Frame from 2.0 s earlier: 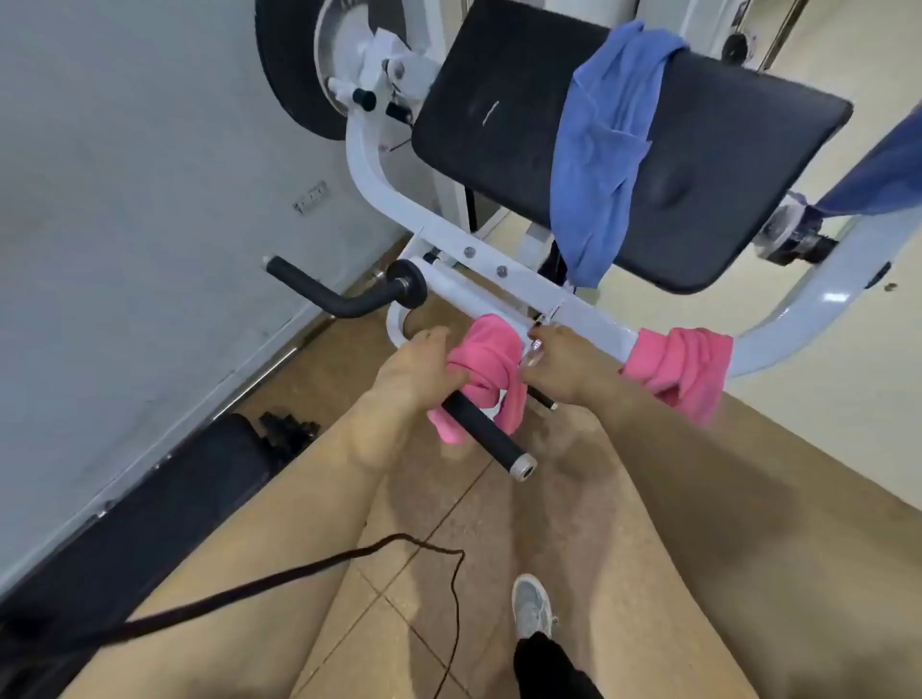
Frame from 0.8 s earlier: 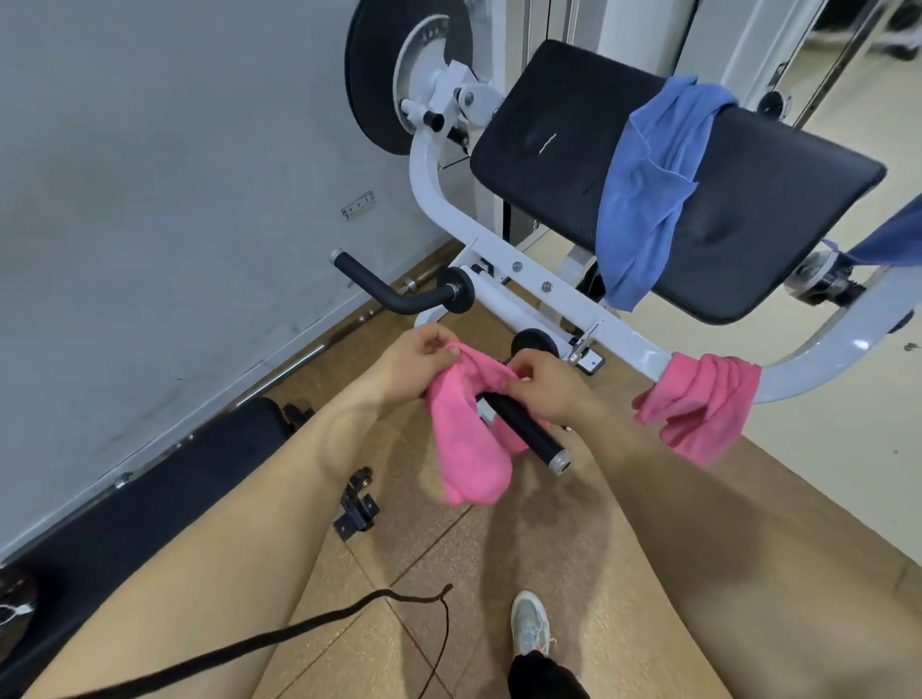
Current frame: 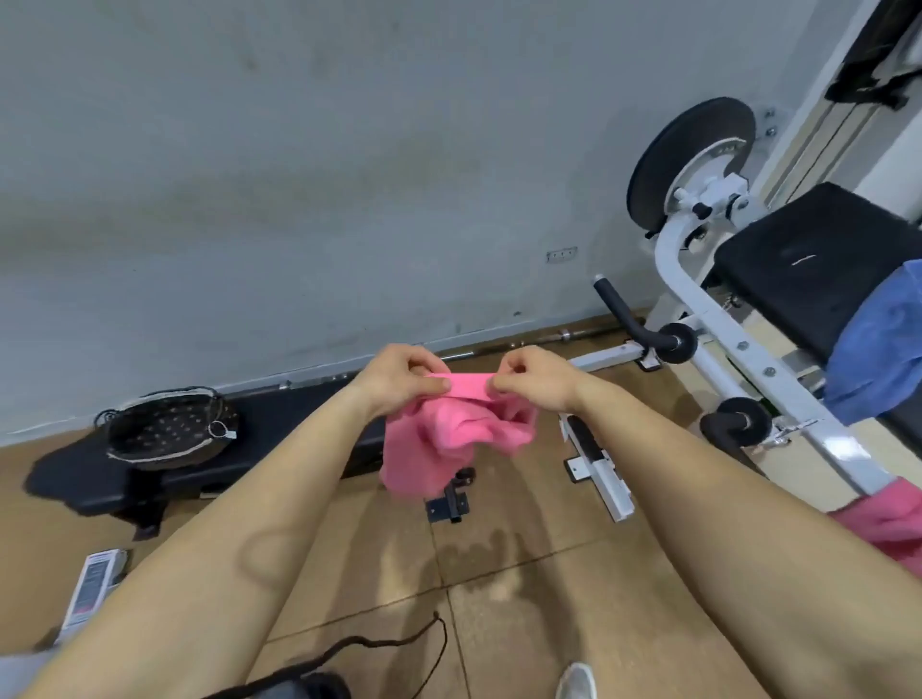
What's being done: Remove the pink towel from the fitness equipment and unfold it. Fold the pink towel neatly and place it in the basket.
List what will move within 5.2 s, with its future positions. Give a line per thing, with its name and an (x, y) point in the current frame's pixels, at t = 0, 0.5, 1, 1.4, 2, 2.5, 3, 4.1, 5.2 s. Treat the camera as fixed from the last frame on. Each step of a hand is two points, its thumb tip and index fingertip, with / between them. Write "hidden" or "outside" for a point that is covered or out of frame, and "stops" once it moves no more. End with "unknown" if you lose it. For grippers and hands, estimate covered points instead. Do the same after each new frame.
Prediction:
pink towel: (451, 425) (257, 462) (249, 351) (233, 283) (198, 374) (260, 432) (332, 429) (312, 418) (357, 427)
left hand: (450, 392)/(448, 383) (232, 436)/(212, 441) (189, 367)/(180, 370) (171, 294)/(161, 303) (140, 376)/(122, 379) (227, 390)/(223, 399) (289, 382)/(286, 387) (266, 439)/(259, 425) (394, 391)/(397, 385)
right hand: (491, 393)/(503, 394) (289, 381)/(297, 389) (279, 303)/(290, 305) (289, 256)/(294, 256) (273, 364)/(275, 372) (329, 377)/(333, 382) (370, 371)/(376, 372) (298, 443)/(308, 429) (419, 428)/(418, 418)

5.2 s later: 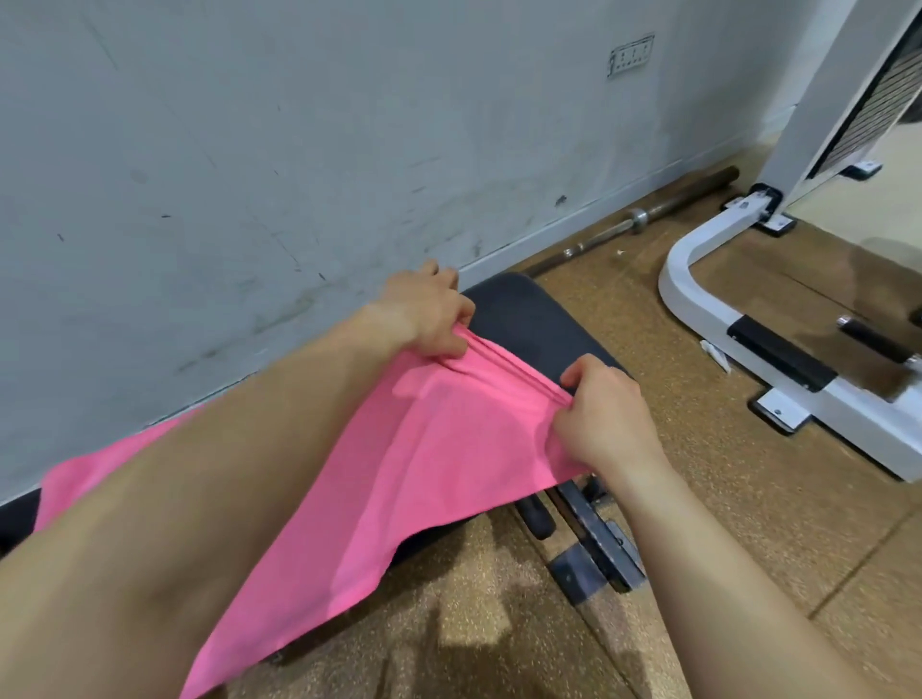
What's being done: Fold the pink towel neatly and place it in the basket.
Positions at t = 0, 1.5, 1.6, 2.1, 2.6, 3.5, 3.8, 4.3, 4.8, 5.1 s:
pink towel: (396, 468) (333, 470) (320, 464) (289, 522) (238, 565) (342, 485) (380, 447) (364, 452) (400, 450) (461, 418)
left hand: (458, 343)/(461, 329) (238, 527)/(239, 477) (172, 590)/(180, 532) outside outside (82, 516)/(111, 476) (54, 507)/(71, 475) (52, 441)/(89, 444) (275, 280)/(278, 283) (424, 233)/(422, 237)
right hand: (585, 415)/(564, 389) (353, 466)/(368, 427) (294, 513)/(310, 472) outside outside (180, 605)/(173, 589) (257, 570)/(245, 555) (261, 555)/(270, 550) (527, 450)/(536, 456) (629, 421)/(628, 431)

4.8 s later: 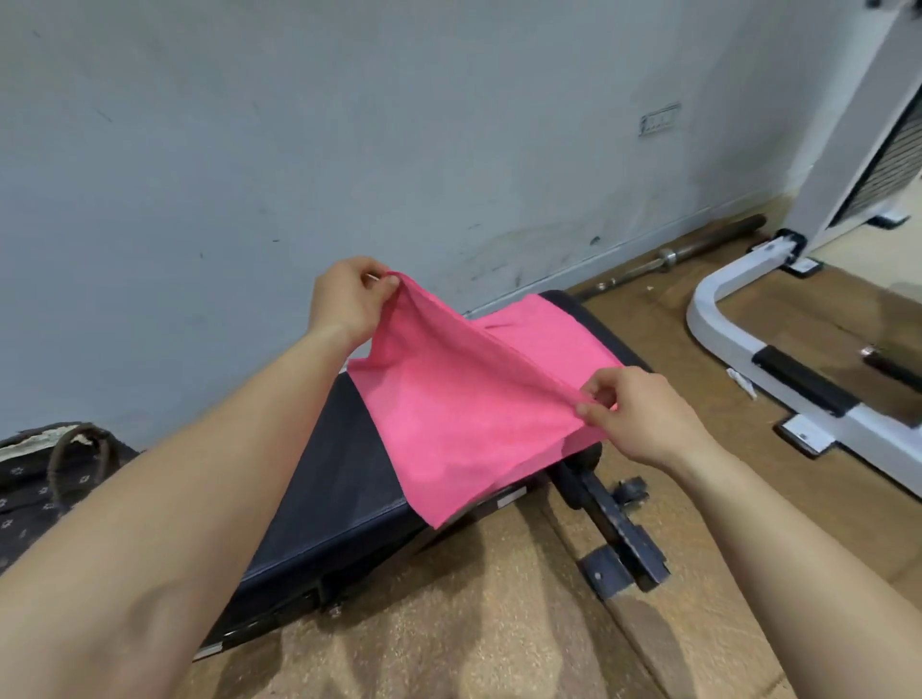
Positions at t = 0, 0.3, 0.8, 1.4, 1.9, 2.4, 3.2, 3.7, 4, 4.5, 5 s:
pink towel: (475, 404) (520, 388) (535, 405) (519, 403) (512, 455) (462, 448) (359, 556) (380, 467) (371, 412) (368, 416) (364, 425)
left hand: (392, 277)/(392, 279) (495, 250)/(493, 253) (534, 287)/(528, 293) (538, 315)/(537, 307) (476, 386)/(466, 369) (380, 484)/(357, 487) (208, 550)/(221, 516) (262, 424)/(256, 425) (255, 357)/(249, 358) (277, 459)/(278, 451) (271, 486)/(266, 474)
right hand: (573, 406)/(580, 409) (653, 392)/(652, 398) (661, 396)/(658, 397) (596, 360)/(602, 333) (475, 379)/(476, 380) (440, 372)/(445, 381) (450, 397)/(457, 418) (472, 353)/(474, 365) (437, 294)/(438, 298) (456, 365)/(467, 379) (468, 409)/(468, 407)

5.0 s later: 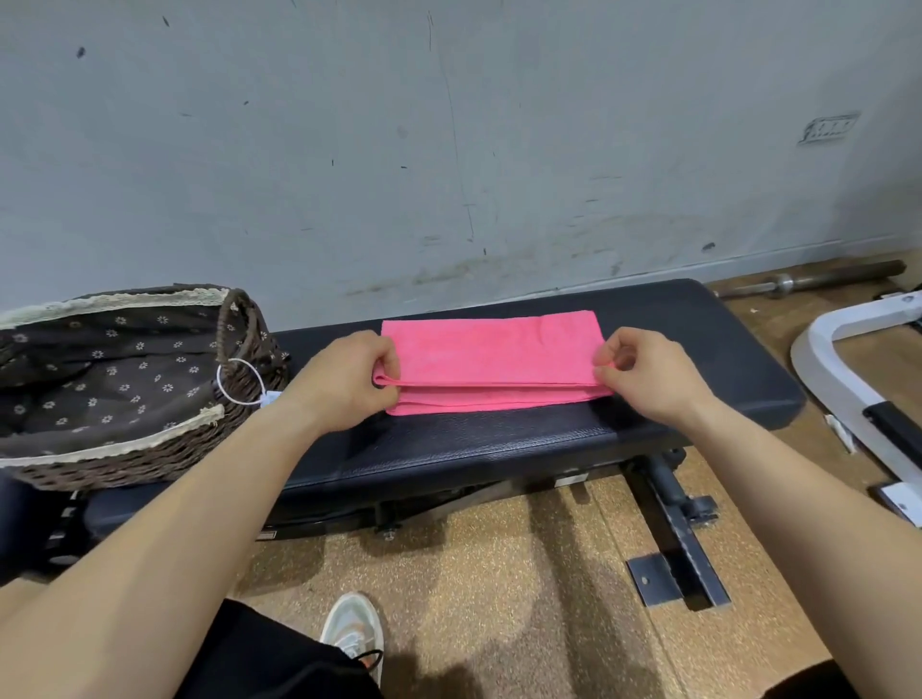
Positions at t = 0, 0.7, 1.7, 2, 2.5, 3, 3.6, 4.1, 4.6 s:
pink towel: (493, 360) (489, 361) (486, 393) (485, 392) (481, 389) (459, 383) (526, 408) (532, 408) (518, 397)
left hand: (390, 396)/(391, 382) (478, 344)/(468, 311) (400, 395)/(383, 403) (402, 378)/(398, 376) (415, 374)/(415, 369) (400, 334)/(387, 298) (541, 372)/(538, 338) (558, 371)/(564, 347) (514, 378)/(511, 337)
right hand: (598, 373)/(601, 370) (497, 348)/(511, 307) (515, 420)/(501, 386) (514, 428)/(502, 392) (509, 427)/(501, 394) (459, 433)/(450, 397) (571, 422)/(564, 377) (587, 382)/(575, 366) (524, 397)/(546, 349)

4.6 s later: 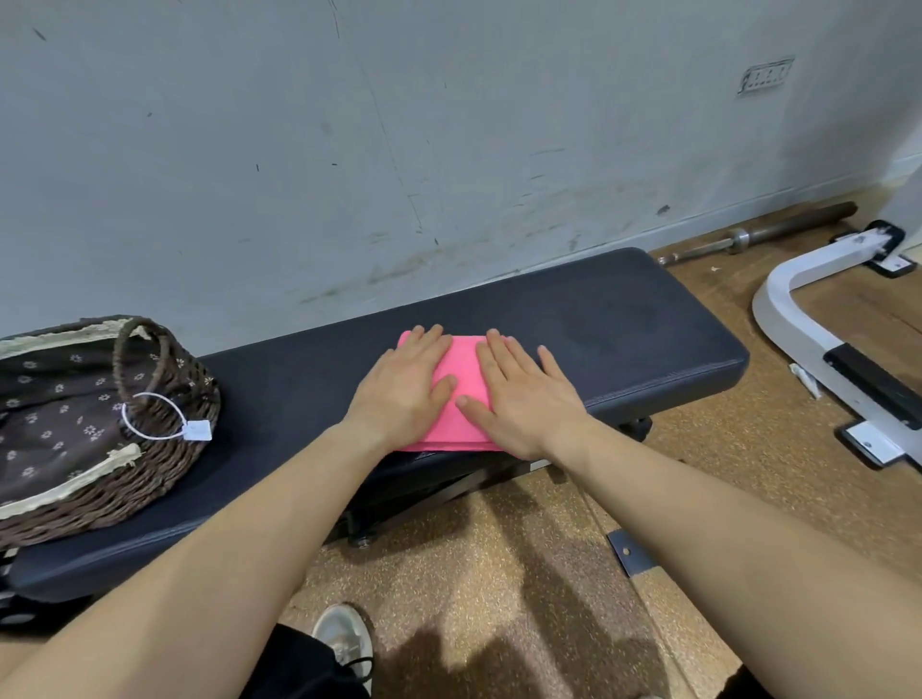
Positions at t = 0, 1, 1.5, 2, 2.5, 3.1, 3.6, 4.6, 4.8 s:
pink towel: (458, 392) (435, 399) (442, 424) (453, 390) (446, 389) (436, 403) (439, 407) (463, 409) (462, 410)
left hand: (452, 374)/(446, 331) (422, 371)/(402, 382) (446, 370)/(447, 344) (405, 371)/(405, 358) (384, 393)/(388, 372) (411, 364)/(385, 405) (451, 347)/(428, 355) (446, 374)/(446, 362) (445, 378)/(438, 390)
right hand: (461, 393)/(484, 339) (446, 435)/(444, 389) (466, 388)/(470, 363) (489, 360)/(491, 343) (503, 374)/(498, 357) (466, 376)/(491, 399) (457, 407)/(488, 395) (477, 361)/(486, 364) (470, 374)/(481, 380)

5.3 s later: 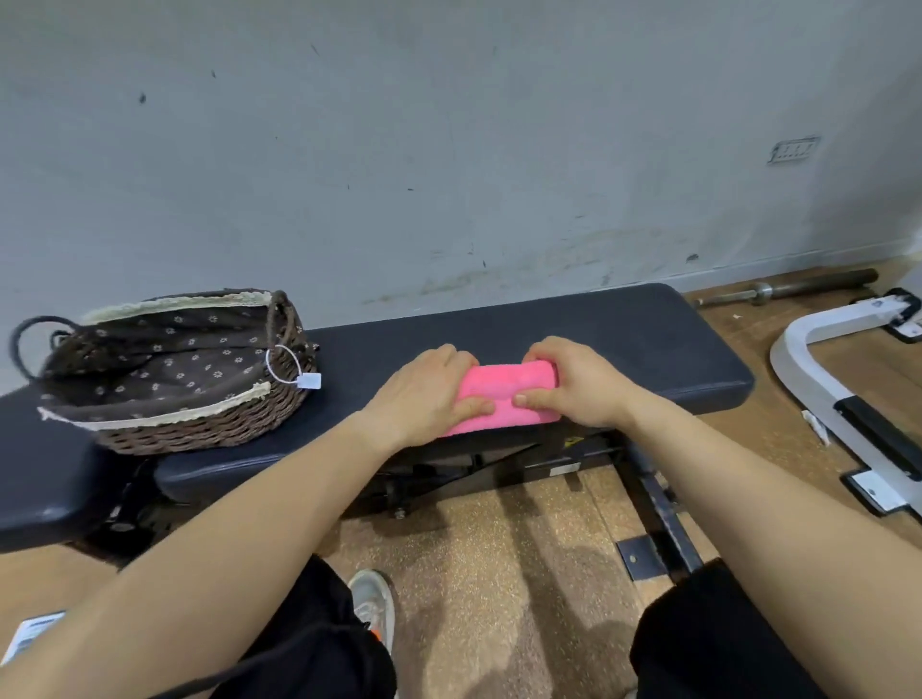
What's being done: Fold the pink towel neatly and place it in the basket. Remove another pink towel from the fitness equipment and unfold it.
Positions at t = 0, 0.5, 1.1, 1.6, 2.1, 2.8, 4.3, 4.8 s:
pink towel: (501, 395) (284, 306) (159, 350) (164, 381) (169, 384) (160, 380) (160, 380) hidden
left hand: (495, 402)/(474, 373) (262, 305)/(234, 319) (116, 383)/(93, 341) (97, 393)/(120, 386) (94, 376)/(138, 389) (158, 319)/(184, 312) (731, 38)/(701, 60) unknown
right hand: (512, 399)/(524, 377) (266, 282)/(291, 246) (142, 321)/(128, 302) (135, 357)/(141, 333) (185, 346)/(154, 367) (263, 269)/(250, 250) outside/(903, 28) unknown

